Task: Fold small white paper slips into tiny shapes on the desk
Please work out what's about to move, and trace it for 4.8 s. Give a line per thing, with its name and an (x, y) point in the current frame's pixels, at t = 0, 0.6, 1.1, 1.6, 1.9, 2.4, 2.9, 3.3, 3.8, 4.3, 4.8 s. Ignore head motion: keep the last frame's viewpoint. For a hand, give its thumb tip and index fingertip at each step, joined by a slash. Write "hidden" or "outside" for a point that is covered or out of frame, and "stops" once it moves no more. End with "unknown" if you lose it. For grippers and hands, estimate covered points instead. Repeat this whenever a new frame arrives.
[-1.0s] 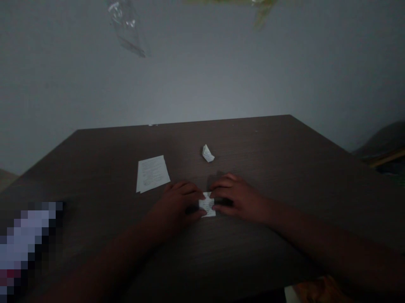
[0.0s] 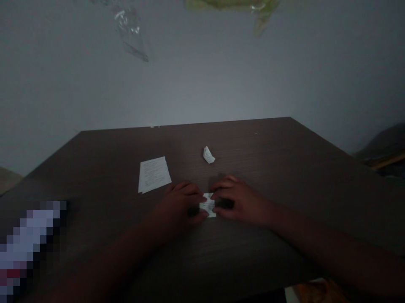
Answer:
left hand: (202, 214)/(207, 205) (200, 212)/(208, 210) (199, 211)/(209, 206) (201, 212)/(210, 207) (200, 211)/(209, 207) (199, 211)/(210, 207) (201, 213)/(210, 209) (201, 210)/(209, 208) (203, 221)/(209, 213) (193, 214)/(209, 209) (197, 212)/(208, 207)
right hand: (212, 212)/(209, 202) (212, 207)/(210, 203) (213, 200)/(214, 195) (213, 204)/(215, 196) (216, 192)/(219, 188) (214, 200)/(219, 196) (213, 218)/(216, 210) (214, 195)/(222, 190) (216, 200)/(216, 197) (213, 218)/(212, 208) (211, 205)/(211, 204)

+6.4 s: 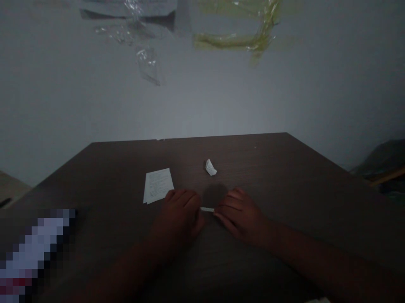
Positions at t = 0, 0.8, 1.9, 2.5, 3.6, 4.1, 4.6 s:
left hand: (193, 211)/(199, 211) (193, 212)/(196, 216) (192, 211)/(195, 216) (199, 211)/(206, 215) (200, 214)/(205, 225) (198, 211)/(199, 220) (203, 225)/(204, 207)
right hand: (216, 212)/(216, 218) (218, 213)/(216, 218) (219, 211)/(216, 216) (218, 209)/(217, 212) (223, 208)/(217, 209) (229, 195)/(227, 198) (220, 211)/(216, 199)

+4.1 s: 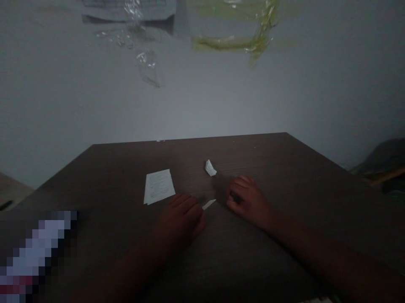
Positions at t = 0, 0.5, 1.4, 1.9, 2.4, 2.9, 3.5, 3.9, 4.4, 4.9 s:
small folded white paper slip: (208, 205) (210, 215) (213, 214) (213, 210) (211, 207) stops
left hand: (198, 211)/(199, 220) (203, 226)/(204, 208) (201, 226)/(210, 220) (202, 227)/(208, 229) (198, 233)/(211, 228) (197, 237)/(213, 230) (198, 233)/(215, 223) (195, 234)/(215, 223) (194, 238)/(213, 224) (196, 234)/(213, 223)
right hand: (229, 195)/(227, 199) (221, 212)/(216, 200) (221, 209)/(220, 212) (225, 214)/(222, 219) (222, 216)/(220, 221) (216, 210)/(217, 213) (215, 207)/(217, 206) (215, 207)/(216, 208) (220, 222)/(217, 217) (220, 226)/(214, 218)

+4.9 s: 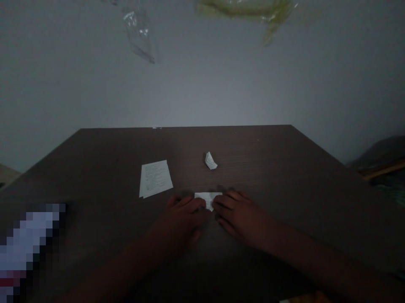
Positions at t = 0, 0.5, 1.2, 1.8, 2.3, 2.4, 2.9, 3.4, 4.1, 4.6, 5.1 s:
left hand: (193, 227)/(210, 216) (187, 226)/(207, 215) (189, 229)/(204, 220) (188, 222)/(210, 208) (189, 225)/(211, 211) (189, 226)/(209, 212) (195, 231)/(213, 215) (202, 235)/(215, 216) (202, 237)/(216, 217) (197, 234)/(215, 218) (195, 238)/(216, 220)
right hand: (217, 219)/(211, 212) (216, 219)/(207, 211) (217, 219)/(207, 210) (217, 219)/(204, 208) (218, 215)/(208, 209) (219, 212)/(212, 207) (219, 204)/(218, 202) (219, 202)/(220, 199) (220, 206)/(219, 198) (224, 193)/(226, 189) (218, 206)/(222, 199)

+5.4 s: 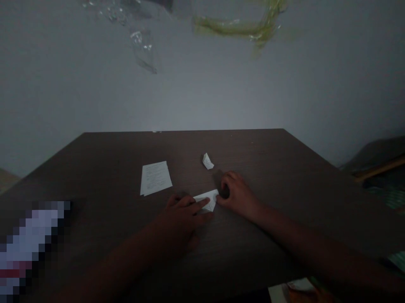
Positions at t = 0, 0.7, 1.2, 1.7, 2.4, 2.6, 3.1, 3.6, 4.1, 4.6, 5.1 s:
small folded white paper slip: (209, 199) (207, 200) (204, 205) (205, 203) (206, 206) (206, 205) (206, 206) (204, 204) stops
left hand: (193, 234)/(212, 218) (193, 223)/(209, 218) (189, 214)/(206, 210) (194, 212)/(199, 219) (198, 210)/(202, 209) (198, 210)/(202, 209) (196, 212)/(201, 210) (195, 213)/(200, 208) (195, 213)/(199, 209) (194, 213)/(199, 208) (184, 207)/(191, 206)
right hand: (219, 197)/(221, 192) (219, 198)/(216, 200) (217, 217)/(207, 219) (218, 221)/(205, 220) (219, 220)/(207, 221) (217, 222)/(204, 222) (215, 226)/(204, 223) (215, 226)/(202, 223) (221, 224)/(202, 223) stops

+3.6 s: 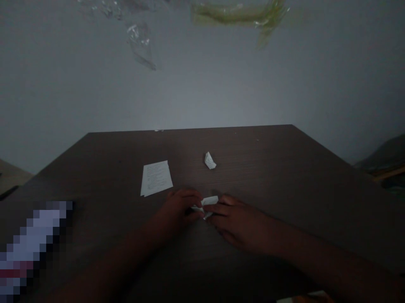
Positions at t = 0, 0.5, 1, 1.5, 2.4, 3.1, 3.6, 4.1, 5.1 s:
small folded white paper slip: (206, 206) (207, 207) (206, 207) (204, 208) (202, 206) (202, 206) (207, 204) (208, 225) (208, 221)
left hand: (197, 215)/(202, 210) (197, 215)/(201, 211) (196, 214)/(201, 210) (185, 209)/(193, 208) (187, 209)/(194, 204) (182, 205)/(187, 198) (198, 221)/(205, 219) (193, 218)/(207, 223) (194, 222)/(207, 225)
right hand: (217, 230)/(204, 226) (223, 227)/(204, 226) (220, 227)/(203, 228) (220, 226)/(206, 229) (217, 228)/(205, 229) (220, 228)/(205, 229) (218, 228)/(205, 228) (221, 223)/(212, 222) (213, 227)/(212, 227)

